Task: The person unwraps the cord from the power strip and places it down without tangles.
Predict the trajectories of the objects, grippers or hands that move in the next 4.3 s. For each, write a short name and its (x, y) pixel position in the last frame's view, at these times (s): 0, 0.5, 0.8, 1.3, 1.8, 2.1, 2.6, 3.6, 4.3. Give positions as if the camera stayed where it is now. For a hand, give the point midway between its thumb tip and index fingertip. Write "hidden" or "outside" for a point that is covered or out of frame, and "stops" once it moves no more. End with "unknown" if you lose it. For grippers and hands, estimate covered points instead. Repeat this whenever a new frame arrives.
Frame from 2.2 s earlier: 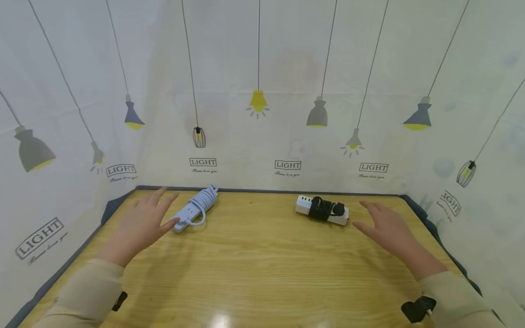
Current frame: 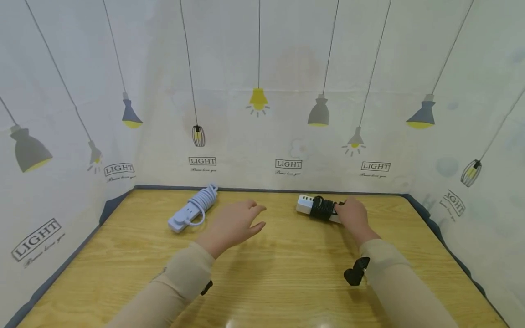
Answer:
white power strip with black cord: (322, 209) (322, 210) (320, 209) (311, 212) (300, 217) (297, 215) (291, 209) (286, 203) (287, 205)
left hand: (265, 214) (275, 217) (279, 213) (280, 210) (284, 212) (284, 213) (282, 208) (277, 207) (277, 211)
right hand: (336, 207) (337, 209) (336, 209) (328, 204) (319, 205) (316, 204) (311, 199) (307, 192) (305, 193)

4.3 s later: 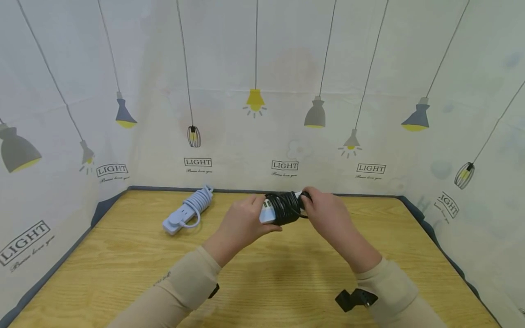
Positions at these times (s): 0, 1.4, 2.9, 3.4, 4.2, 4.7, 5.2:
white power strip with black cord: (283, 207) (284, 206) (282, 208) (283, 220) (269, 197) (264, 194) (262, 191)
left hand: (273, 213) (274, 212) (271, 213) (270, 221) (256, 201) (251, 199) (249, 197)
right hand: (301, 195) (301, 191) (303, 192) (309, 184) (303, 197) (292, 215) (288, 226)

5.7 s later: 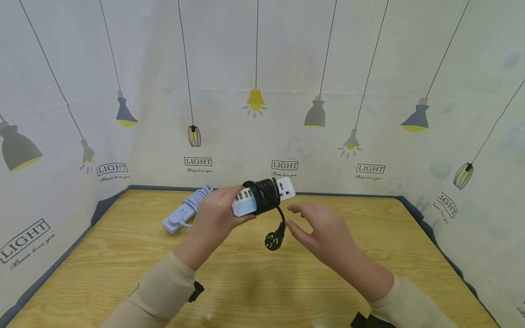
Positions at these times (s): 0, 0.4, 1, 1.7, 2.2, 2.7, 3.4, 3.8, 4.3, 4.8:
white power strip with black cord: (264, 196) (271, 202) (273, 209) (277, 222) (282, 234) (284, 240) (284, 244) (279, 230) (261, 212) (255, 212)
left hand: (250, 200) (257, 205) (262, 211) (261, 223) (264, 232) (266, 238) (266, 240) (259, 231) (244, 217) (240, 216)
right hand: (288, 213) (280, 204) (286, 204) (291, 200) (288, 208) (286, 210) (292, 218) (300, 220) (298, 232) (308, 228)

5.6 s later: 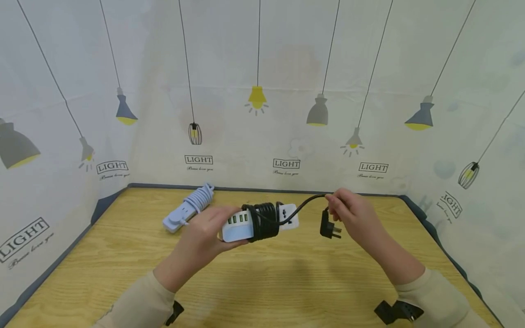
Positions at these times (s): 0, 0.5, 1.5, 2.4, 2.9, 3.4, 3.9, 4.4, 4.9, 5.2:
white power strip with black cord: (261, 222) (267, 235) (268, 241) (265, 233) (262, 219) (263, 210) (264, 202) (261, 198) (260, 194) (262, 193)
left hand: (244, 225) (250, 234) (250, 239) (247, 233) (244, 222) (246, 215) (248, 207) (246, 203) (246, 199) (247, 198)
right hand: (325, 202) (335, 192) (341, 191) (335, 207) (324, 215) (314, 221) (311, 229) (315, 222) (298, 217) (280, 218)

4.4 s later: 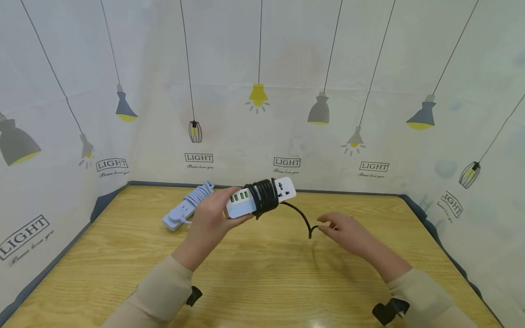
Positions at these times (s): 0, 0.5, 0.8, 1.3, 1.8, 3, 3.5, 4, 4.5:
white power strip with black cord: (262, 197) (261, 193) (262, 192) (264, 189) (264, 188) (263, 208) (268, 218) (274, 226) (262, 210)
left hand: (247, 201) (247, 198) (248, 197) (249, 194) (249, 194) (248, 211) (253, 220) (256, 228) (247, 215)
right hand: (315, 221) (299, 216) (281, 217) (260, 212) (259, 213) (283, 206) (287, 199) (296, 197) (300, 206)

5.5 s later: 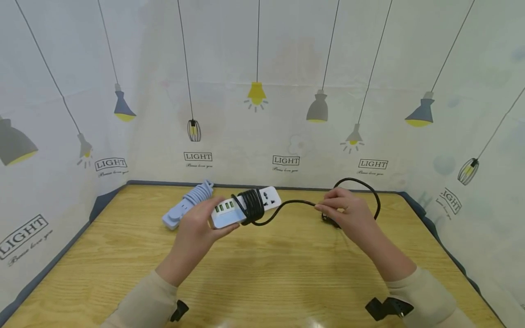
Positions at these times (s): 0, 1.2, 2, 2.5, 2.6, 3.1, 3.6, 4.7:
white power strip with black cord: (247, 207) (260, 223) (259, 222) (256, 215) (255, 212) (257, 207) (256, 201) (265, 204)
left hand: (234, 211) (243, 226) (241, 225) (238, 220) (238, 217) (240, 212) (240, 206) (247, 209)
right hand: (315, 207) (336, 180) (335, 191) (325, 203) (322, 206) (313, 212) (311, 206) (286, 197)

